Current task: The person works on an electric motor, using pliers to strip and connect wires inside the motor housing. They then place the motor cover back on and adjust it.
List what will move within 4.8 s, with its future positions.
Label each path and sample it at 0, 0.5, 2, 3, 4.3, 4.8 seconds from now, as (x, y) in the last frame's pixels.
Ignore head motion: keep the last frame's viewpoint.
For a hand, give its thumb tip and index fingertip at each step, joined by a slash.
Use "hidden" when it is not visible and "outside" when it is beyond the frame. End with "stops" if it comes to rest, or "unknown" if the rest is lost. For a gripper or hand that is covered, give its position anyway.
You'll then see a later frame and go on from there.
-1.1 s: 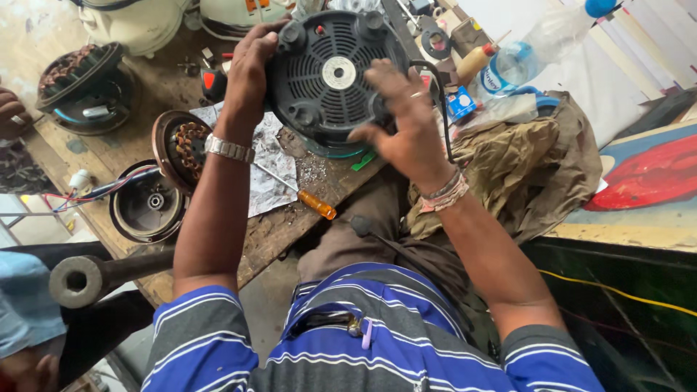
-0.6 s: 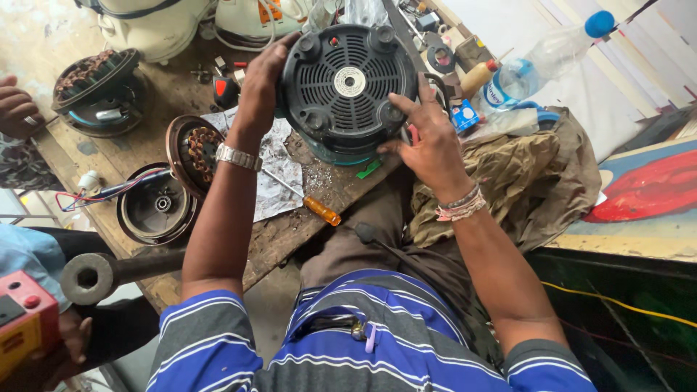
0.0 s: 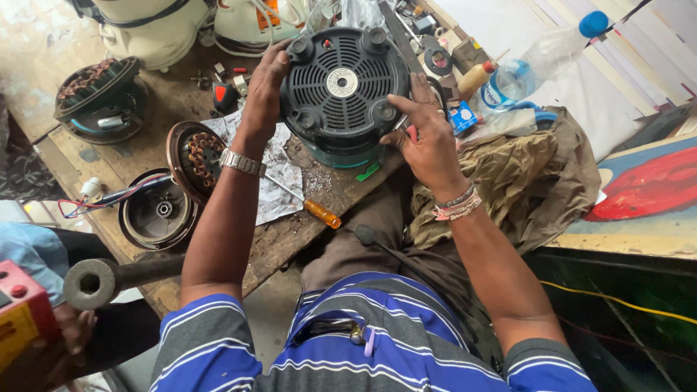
left hand: (283, 56)/(297, 40) (302, 69)/(301, 41) (291, 62)/(298, 33) (280, 51)/(294, 33) (296, 67)/(298, 29) (326, 125)/(321, 85)
right hand: (384, 135)/(390, 94) (371, 145)/(392, 89) (373, 135)/(395, 85) (376, 140)/(394, 88) (376, 145)/(395, 92) (422, 123)/(437, 101)

